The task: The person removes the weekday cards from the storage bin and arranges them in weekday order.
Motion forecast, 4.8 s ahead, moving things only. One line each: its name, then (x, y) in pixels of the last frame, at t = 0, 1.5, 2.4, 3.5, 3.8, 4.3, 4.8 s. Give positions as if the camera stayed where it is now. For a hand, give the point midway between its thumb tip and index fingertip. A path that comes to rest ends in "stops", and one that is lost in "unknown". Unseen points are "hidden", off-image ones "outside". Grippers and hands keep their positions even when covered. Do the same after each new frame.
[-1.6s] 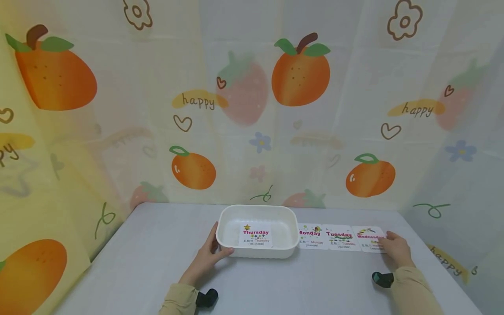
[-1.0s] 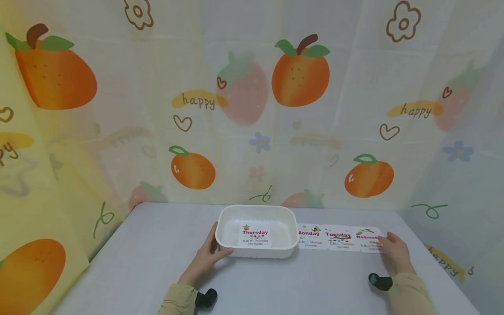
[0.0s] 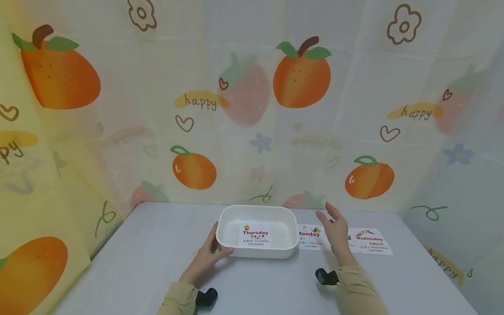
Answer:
right hand: (316, 207) (257, 218) (257, 223) (257, 230) stops

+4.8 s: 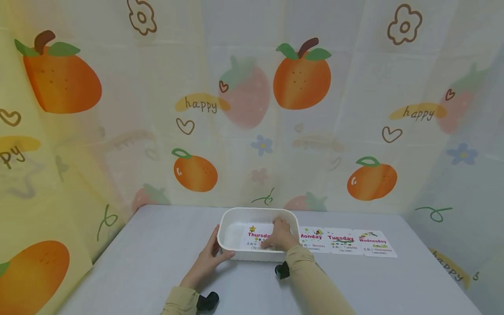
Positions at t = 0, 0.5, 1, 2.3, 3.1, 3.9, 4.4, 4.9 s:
Thursday flashcard: (260, 237) (261, 234) (260, 231) (292, 239) (322, 263) (317, 269) stops
right hand: (262, 234) (264, 228) (266, 220) (302, 229) (331, 249) (323, 256) stops

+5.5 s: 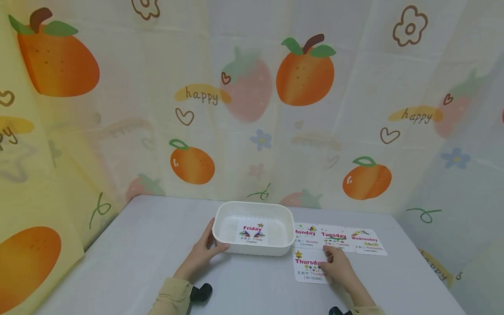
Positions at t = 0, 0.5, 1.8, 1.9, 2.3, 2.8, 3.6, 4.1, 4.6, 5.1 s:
right hand: (316, 255) (317, 255) (289, 226) (286, 223) (275, 217) (264, 216) (255, 223) (255, 225) stops

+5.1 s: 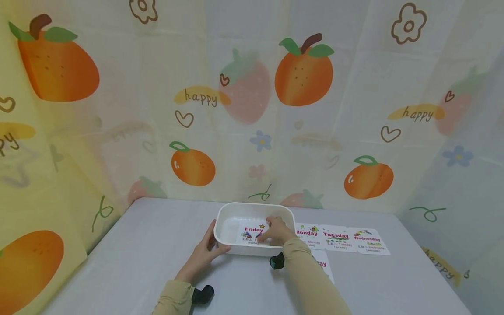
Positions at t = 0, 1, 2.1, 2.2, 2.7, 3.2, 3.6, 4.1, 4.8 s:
Friday flashcard: (254, 233) (253, 233) (257, 230) (257, 230) (255, 227) (256, 226) (263, 226) (284, 229) (313, 244)
right hand: (257, 229) (257, 232) (261, 226) (261, 225) (259, 219) (261, 218) (268, 219) (289, 222) (321, 237)

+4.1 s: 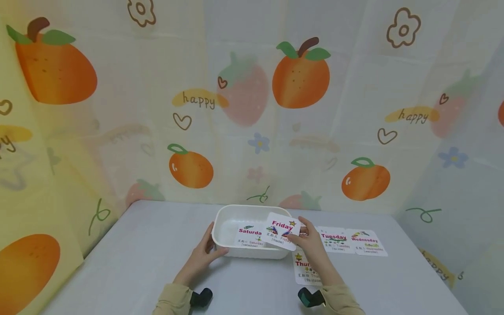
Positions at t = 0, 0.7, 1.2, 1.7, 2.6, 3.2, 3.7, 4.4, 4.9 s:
Friday flashcard: (282, 231) (311, 245) (335, 256) (347, 264) (347, 268) stops
right hand: (288, 224) (319, 239) (342, 248) (353, 254) (352, 257) stops

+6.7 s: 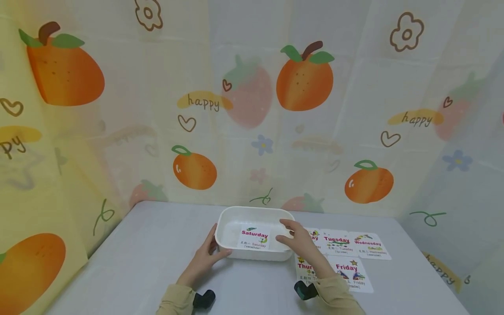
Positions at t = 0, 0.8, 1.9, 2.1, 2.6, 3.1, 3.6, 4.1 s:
right hand: (273, 228) (259, 228) (257, 233) (257, 233) (257, 235) (258, 235) (258, 235) (260, 230)

